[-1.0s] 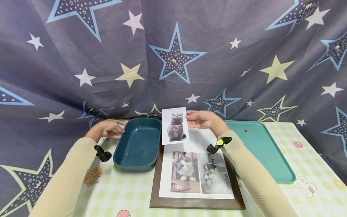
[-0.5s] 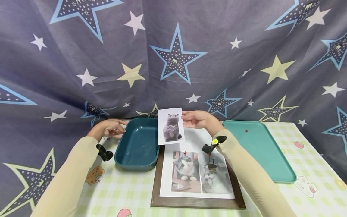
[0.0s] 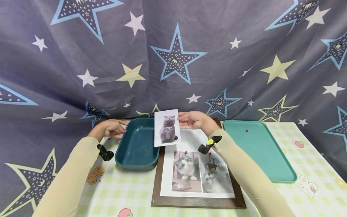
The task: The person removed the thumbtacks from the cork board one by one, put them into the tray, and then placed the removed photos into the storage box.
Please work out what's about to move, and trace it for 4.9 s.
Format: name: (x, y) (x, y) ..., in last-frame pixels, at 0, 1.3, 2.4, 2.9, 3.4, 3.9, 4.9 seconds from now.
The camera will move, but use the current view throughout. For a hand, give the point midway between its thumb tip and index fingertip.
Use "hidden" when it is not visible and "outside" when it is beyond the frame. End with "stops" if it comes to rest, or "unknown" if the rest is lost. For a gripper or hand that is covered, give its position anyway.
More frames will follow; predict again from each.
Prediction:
gray cat photo with white background: (168, 128) (163, 131) (156, 135) (151, 135) (145, 136) (143, 136) (144, 139)
right hand: (172, 117) (168, 120) (160, 122) (156, 123) (151, 124) (150, 125) (148, 129)

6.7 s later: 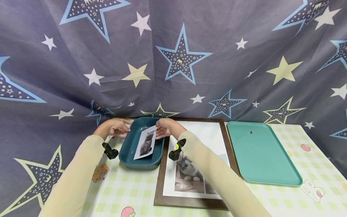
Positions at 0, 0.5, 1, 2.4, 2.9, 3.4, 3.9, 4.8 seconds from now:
right hand: (152, 128) (151, 128) (149, 125) (151, 125) (149, 127) (149, 129) (150, 130) (158, 133)

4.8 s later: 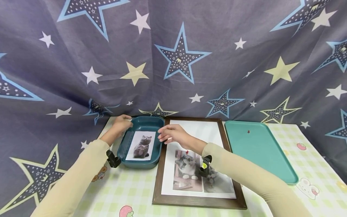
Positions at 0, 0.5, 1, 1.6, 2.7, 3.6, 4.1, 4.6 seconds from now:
left hand: (128, 121) (150, 116) (185, 132) (195, 166) (189, 173) (187, 177) stops
right hand: (156, 132) (170, 130) (183, 130) (183, 138) (184, 149) stops

